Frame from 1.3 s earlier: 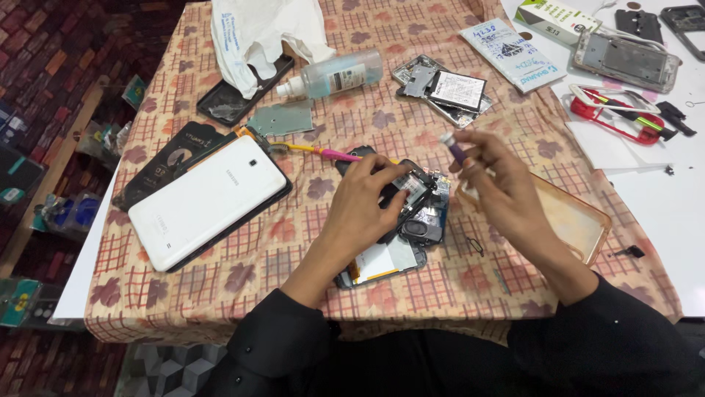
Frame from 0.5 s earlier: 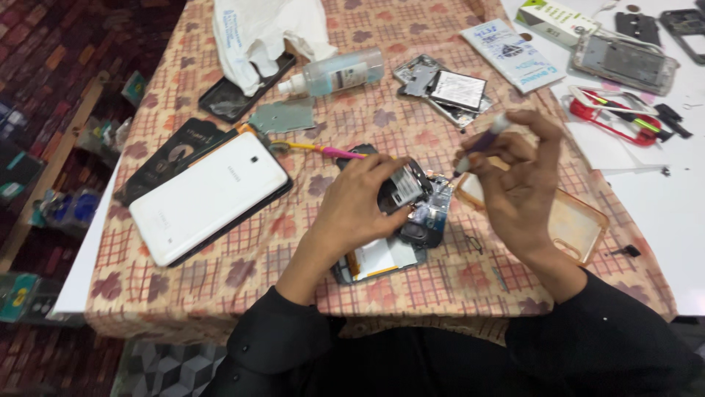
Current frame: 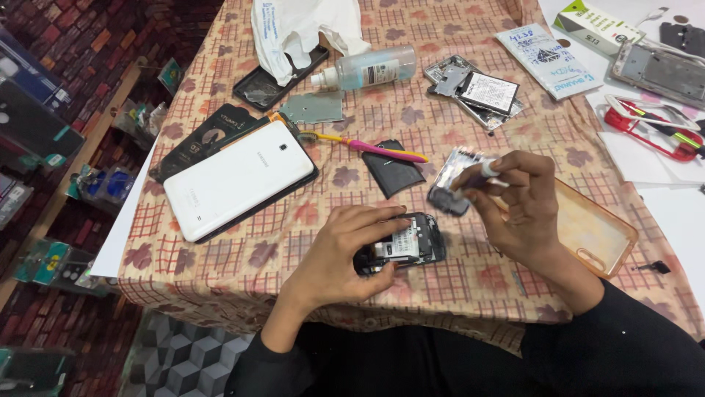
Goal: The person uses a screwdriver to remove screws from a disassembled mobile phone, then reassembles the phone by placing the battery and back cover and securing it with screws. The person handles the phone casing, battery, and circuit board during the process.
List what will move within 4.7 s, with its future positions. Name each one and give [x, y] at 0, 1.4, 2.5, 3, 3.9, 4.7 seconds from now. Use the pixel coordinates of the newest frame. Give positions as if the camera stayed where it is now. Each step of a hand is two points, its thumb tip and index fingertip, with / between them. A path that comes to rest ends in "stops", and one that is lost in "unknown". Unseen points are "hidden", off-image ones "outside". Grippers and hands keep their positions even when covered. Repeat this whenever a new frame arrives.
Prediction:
purple and white screwdriver: [476, 176] [459, 219] [462, 214] [456, 220] [505, 162] [497, 136]
black phone rear housing with white label: [394, 244] [398, 240] [400, 242] [401, 240] [400, 239] [399, 228]
phone front frame with display: [413, 248] [414, 245] [413, 246] [413, 245] [423, 250] [428, 260]
left hand: [391, 269]/[404, 225] [406, 265]/[418, 231] [406, 265]/[418, 229] [407, 265]/[419, 229] [405, 263]/[406, 220] [411, 245]/[399, 206]
right hand: [468, 192]/[497, 165] [457, 237]/[483, 200] [474, 216]/[486, 190] [466, 223]/[482, 194] [499, 175]/[518, 142] [495, 157]/[479, 148]

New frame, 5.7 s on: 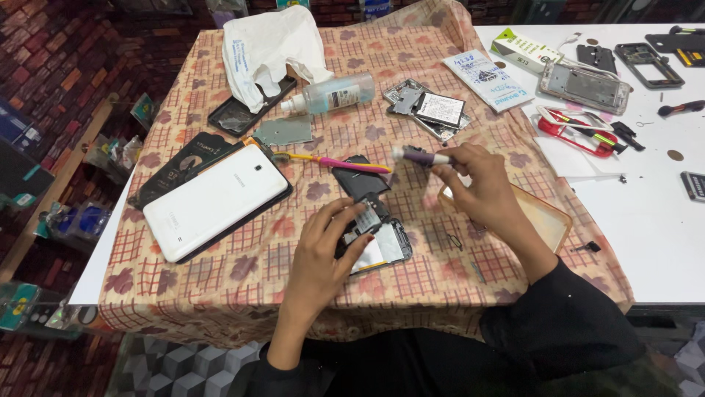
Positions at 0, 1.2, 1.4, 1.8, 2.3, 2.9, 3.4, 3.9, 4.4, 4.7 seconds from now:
purple and white screwdriver: [423, 158] [481, 123] [455, 142] [464, 128] [462, 130] [456, 136] [454, 138] [439, 150] [408, 197] [355, 233]
black phone rear housing with white label: [359, 221] [379, 238] [380, 239] [381, 236] [381, 237] [381, 239] [348, 215] [315, 204] [263, 201] [271, 200]
blue phone circuit board: [437, 185] [436, 140] [431, 158] [435, 153] [432, 156] [435, 154] [432, 160] [424, 166] [412, 180] [409, 186]
phone front frame with display: [377, 248] [377, 248] [377, 248] [377, 248] [377, 248] [377, 248] [377, 248] [377, 248] [377, 248] [346, 238]
left hand: [369, 238]/[360, 207] [386, 260]/[376, 226] [383, 268]/[379, 225] [381, 264]/[366, 214] [381, 267]/[369, 215] [381, 267]/[374, 218] [353, 234]/[335, 206] [296, 220]/[316, 218] [247, 224]/[267, 197] [256, 218]/[277, 197]
right hand: [436, 172]/[437, 156] [474, 143]/[467, 156] [458, 166]/[453, 168] [472, 147]/[466, 165] [470, 148]/[463, 164] [459, 164]/[451, 162] [454, 161]/[452, 171] [442, 160]/[446, 167] [407, 212]/[418, 198] [369, 274]/[367, 227]

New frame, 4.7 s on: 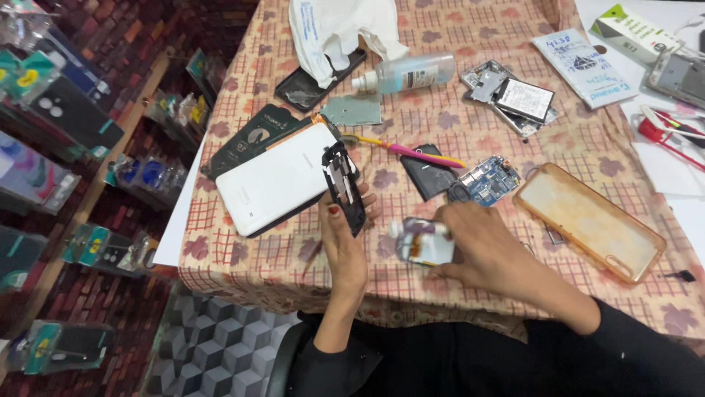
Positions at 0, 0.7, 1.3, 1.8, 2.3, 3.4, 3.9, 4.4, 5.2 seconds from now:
purple and white screwdriver: [422, 228] [534, 282] [431, 206] [548, 263] [414, 199] [397, 191] [366, 206] [435, 178] [394, 213]
black phone rear housing with white label: [345, 189] [357, 184] [333, 190] [334, 191] [323, 209] [332, 197] [332, 202] [328, 203] [312, 209]
phone front frame with display: [430, 244] [471, 217] [402, 219] [395, 222] [395, 222] [399, 227] [427, 236] [410, 238] [405, 239]
small gray phone button strip: hidden [444, 275] [444, 275] [475, 259] [383, 217] [375, 224] hidden hidden hidden
left hand: [332, 208]/[348, 183] [350, 209]/[362, 188] [322, 214]/[341, 189] [323, 215]/[344, 193] [342, 218]/[306, 206] [351, 209]/[323, 189] [356, 213]/[316, 190] [354, 213]/[316, 188] [339, 216]/[308, 197]
right hand: [432, 271]/[436, 224] [501, 236]/[533, 255] [434, 234]/[443, 202] [493, 281]/[519, 287] [390, 233]/[407, 216] [379, 235]/[399, 212] [381, 245]/[386, 214] [414, 214]/[421, 189] [397, 250]/[391, 210]

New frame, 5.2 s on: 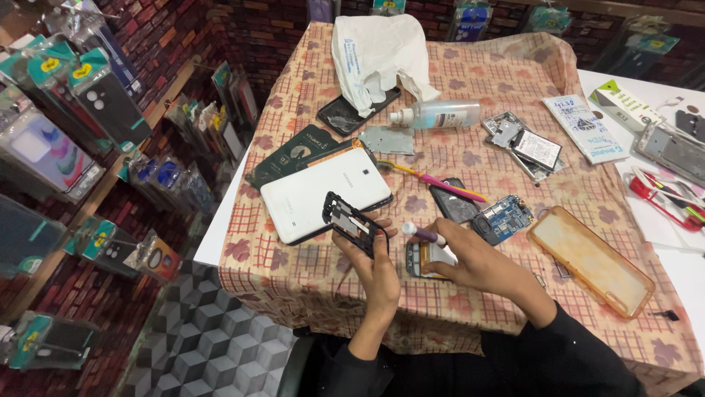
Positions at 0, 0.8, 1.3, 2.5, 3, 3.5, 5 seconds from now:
purple and white screwdriver: [427, 236] [423, 238] [416, 239] [414, 244] [487, 204] [510, 196] [457, 244]
black phone rear housing with white label: [352, 225] [356, 223] [358, 222] [361, 221] [360, 222] [364, 223] [386, 222]
blue phone circuit board: [501, 219] [501, 219] [501, 219] [501, 219] [500, 219] [503, 221] [429, 215]
left hand: [377, 233]/[349, 213] [382, 233]/[350, 213] [385, 235]/[355, 215] [390, 231]/[368, 214] [386, 234]/[352, 212] [390, 231]/[368, 212] [416, 238]/[368, 205]
right hand: [427, 270]/[425, 233] [424, 271]/[434, 242] [425, 282]/[421, 236] [421, 276]/[424, 243] [484, 242]/[490, 212] [518, 237]/[522, 198] [442, 263]/[473, 218]

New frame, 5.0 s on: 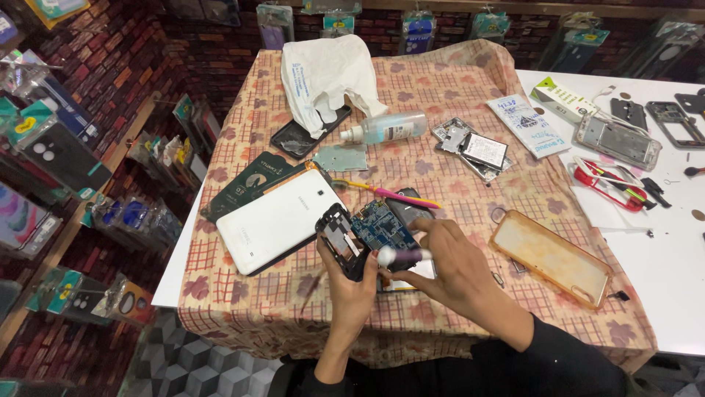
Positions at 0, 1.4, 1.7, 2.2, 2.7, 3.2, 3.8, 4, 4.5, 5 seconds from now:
purple and white screwdriver: [408, 256] [423, 245] [499, 220] hidden hidden hidden [535, 352] [512, 362] [553, 384] [544, 385]
black phone rear housing with white label: [343, 240] [321, 245] [325, 242] [410, 266] [417, 273] [426, 282] [447, 295] [466, 318] [513, 312] [502, 315]
blue phone circuit board: [384, 228] [406, 272] [426, 268] [426, 268] [426, 268] [426, 268] [426, 268] [426, 268] [430, 287] [447, 289]
phone front frame with display: [405, 275] [405, 275] [405, 275] [405, 275] [405, 275] [405, 275] [405, 275] [405, 275] [427, 292] [444, 293]
left hand: [372, 253]/[324, 226] [343, 250]/[335, 232] [348, 248]/[332, 226] [412, 290]/[399, 245] [421, 296]/[405, 243] [429, 305]/[407, 252] [457, 330]/[424, 253] [465, 346]/[461, 279] [427, 334]/[422, 281] [474, 343]/[443, 293]
right hand: [396, 275]/[418, 228] [441, 295]/[419, 248] [489, 247]/[476, 234] outside/[702, 329] outside outside/[669, 365] [501, 326]/[520, 313] [468, 349]/[509, 334] [508, 343]/[548, 356] [500, 346]/[543, 359]

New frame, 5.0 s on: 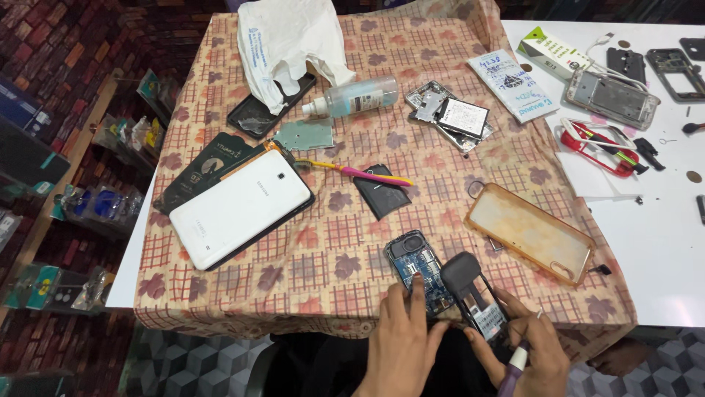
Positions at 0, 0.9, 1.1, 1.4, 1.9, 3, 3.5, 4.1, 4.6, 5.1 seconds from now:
purple and white screwdriver: [514, 369] [612, 312] [613, 320] [517, 364] [488, 345] [532, 332] [530, 334] [525, 337] [533, 336] [533, 337]
black phone rear housing with white label: [475, 298] [559, 238] [556, 252] [475, 287] [440, 282] [469, 257] [461, 263] stops
blue phone circuit board: [420, 271] [428, 274] [429, 274] [425, 276] hidden [431, 281] stops
phone front frame with display: [419, 275] [426, 277] [427, 277] [423, 278] [425, 278] [429, 284] stops
left hand: [446, 327]/[414, 277] [426, 308]/[411, 268] [428, 306]/[412, 263] [433, 312]/[405, 258] [418, 311]/[380, 248] [388, 288]/[384, 255] [389, 293]/[394, 263] [372, 291]/[385, 253] [384, 287]/[383, 272] [374, 285]/[379, 269]
right hand: [472, 329]/[515, 343] [585, 273]/[557, 231] [581, 286]/[570, 252] [473, 321]/[515, 325] [449, 315]/[487, 309] [491, 288]/[511, 296] [488, 293]/[510, 297] [482, 295]/[506, 299] [488, 296]/[513, 298] [489, 296]/[513, 299]

